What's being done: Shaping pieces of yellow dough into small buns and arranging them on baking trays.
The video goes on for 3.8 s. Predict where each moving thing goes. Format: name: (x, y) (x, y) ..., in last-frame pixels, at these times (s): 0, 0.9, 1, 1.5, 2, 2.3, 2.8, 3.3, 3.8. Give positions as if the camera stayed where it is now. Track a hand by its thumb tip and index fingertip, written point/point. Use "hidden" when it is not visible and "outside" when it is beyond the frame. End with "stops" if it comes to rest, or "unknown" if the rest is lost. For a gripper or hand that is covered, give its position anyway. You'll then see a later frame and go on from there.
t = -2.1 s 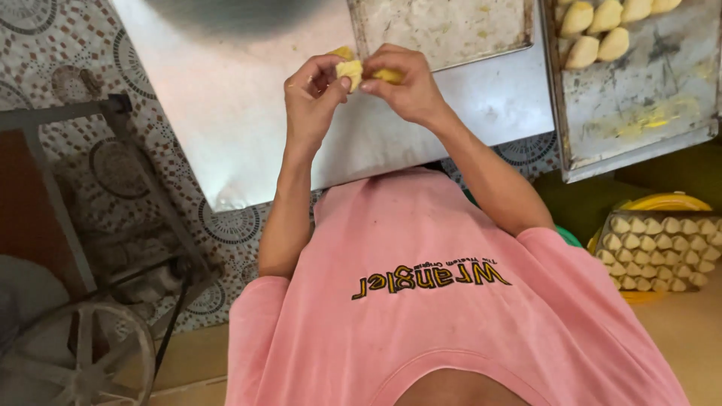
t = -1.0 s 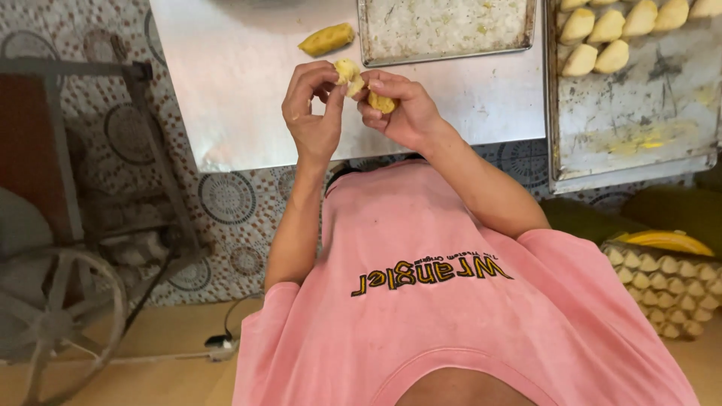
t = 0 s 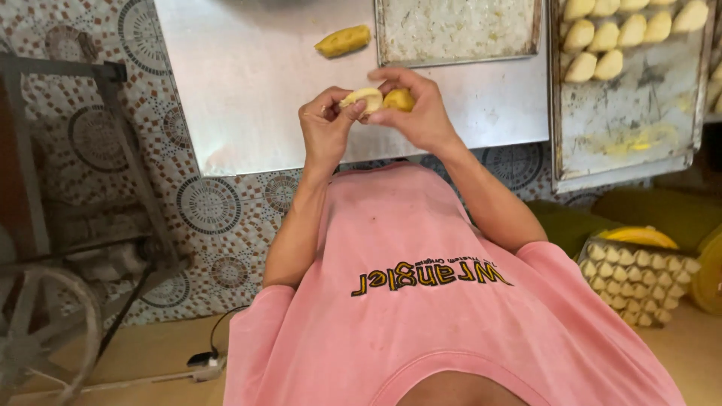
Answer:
pale dough piece: (363, 100) (344, 94) (339, 92) (340, 93) (329, 88) (271, 109) (264, 101) (261, 97) (246, 106)
small yellow filling lump: (398, 100) (384, 86) (377, 87) (352, 111) (333, 100) (285, 118) hidden hidden hidden
left hand: (367, 102)/(364, 100) (342, 90)/(348, 97) (334, 86)/(346, 91) (346, 107)/(344, 97) (348, 100)/(339, 61) (291, 96)/(299, 82) (297, 85)/(281, 64) (287, 122)/(265, 100) (243, 141)/(229, 120)
right hand: (371, 112)/(371, 81) (367, 109)/(369, 75) (371, 105)/(369, 70) (346, 103)/(347, 89) (346, 96)/(347, 81) (314, 116)/(305, 108) (280, 111)/(279, 87) (295, 120)/(283, 91) (222, 94)/(234, 61)

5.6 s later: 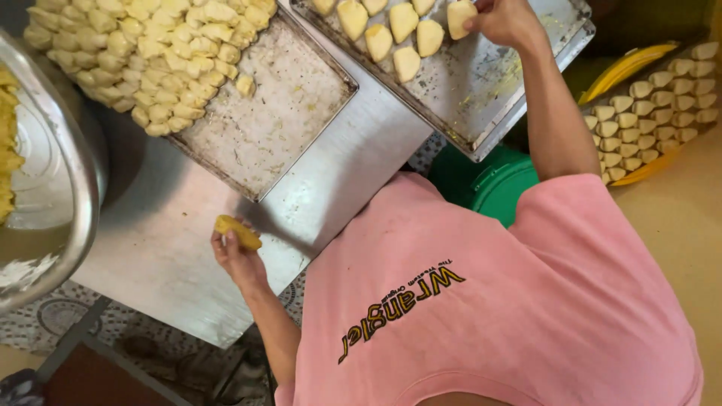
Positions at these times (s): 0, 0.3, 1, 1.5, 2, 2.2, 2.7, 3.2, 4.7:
yellow filling log: (237, 232) (264, 219) (264, 228) (214, 191) stops
small yellow filling lump: hidden hidden (293, 194) (385, 141) (288, 231) (271, 247) (266, 238) (275, 297) hidden
pale dough piece: (245, 85) (245, 85) hidden hidden (257, 235) (250, 255) (256, 235) (264, 284) (236, 310)
left hand: (231, 231)/(220, 228) (272, 225)/(247, 220) (276, 225)/(259, 221) (240, 79)/(243, 54) (257, 246)/(255, 232) (241, 264)/(248, 269) (247, 243)/(250, 238) (277, 302)/(259, 289) (239, 285)/(207, 288)

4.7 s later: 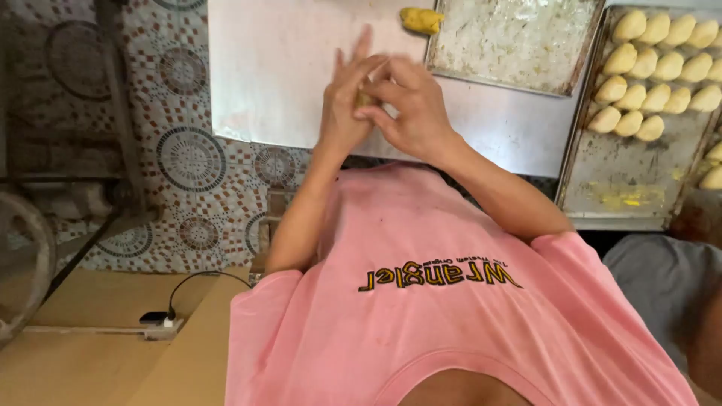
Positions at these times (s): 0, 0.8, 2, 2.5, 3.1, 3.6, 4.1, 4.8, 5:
yellow filling log: (421, 20) (421, 20) (421, 20) (401, 13) (424, 31) (409, 89) (397, 26) stops
pale dough piece: (364, 98) hidden (339, 92) (631, 131) hidden hidden (680, 119) stops
small yellow filling lump: hidden hidden hidden hidden hidden (437, 86) (533, 98) (557, 55) (500, 77)
pale dough piece: hidden hidden hidden hidden hidden hidden hidden (502, 18) (453, 64)
left hand: (380, 88)/(381, 51) (277, 89)/(245, 58) (305, 90)/(320, 73) (395, 26)/outside (429, 52)/(424, 24) (429, 87)/(434, 70) outside (498, 21)/outside (450, 87)/(453, 40)
right hand: (355, 108)/(364, 94) (300, 61)/(313, 18) (336, 103)/(346, 74) (578, 136)/(596, 127) (627, 97)/(635, 95) (414, 86)/(421, 72) (537, 87)/(534, 94) (533, 44)/(548, 18) (466, 57)/(470, 55)

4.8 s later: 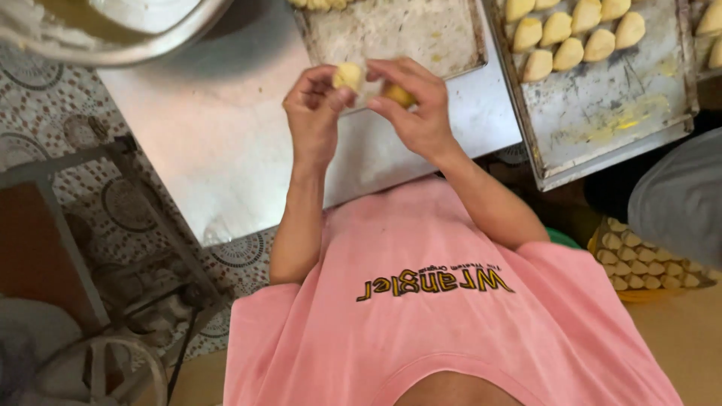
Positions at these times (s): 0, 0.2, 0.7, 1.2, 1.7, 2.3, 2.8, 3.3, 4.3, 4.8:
small yellow filling lump: (398, 95) (346, 150) (309, 222) (374, 166) (374, 149) (320, 185) (272, 188) (236, 211) hidden hidden
pale dough piece: (349, 78) (308, 156) (281, 208) (347, 178) (303, 161) (314, 175) (273, 177) (239, 206) (263, 184) (271, 177)
left hand: (344, 85)/(331, 68) (317, 172)/(302, 132) (279, 212)/(284, 201) (348, 180)/(344, 179) (302, 160)/(306, 164) (322, 189)/(311, 170) (284, 201)/(268, 155) (246, 215)/(216, 178) (241, 206)/(206, 190) (270, 194)/(237, 170)
right hand: (370, 99)/(372, 71) (308, 152)/(312, 146) (278, 230)/(280, 204) (348, 175)/(353, 172) (358, 162)/(361, 139) (321, 182)/(315, 167) (289, 176)/(288, 160) (256, 205)/(247, 179) (226, 174)/(224, 141) (228, 161)/(227, 138)

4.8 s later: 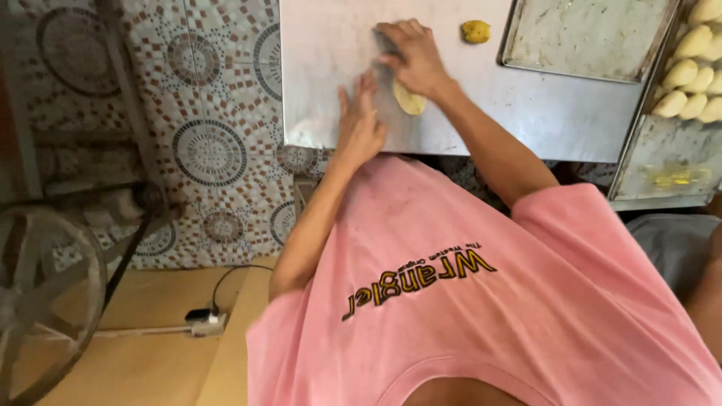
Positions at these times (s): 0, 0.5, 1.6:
yellow filling log: (475, 32) (475, 32) (466, 72)
pale dough piece: (410, 98) hidden (704, 107)
left hand: (378, 116)/(368, 73) (390, 159)/(408, 144) (446, 65)/(446, 59)
right hand: (377, 58)/(379, 31) (394, 71)/(404, 34) (710, 111)/outside

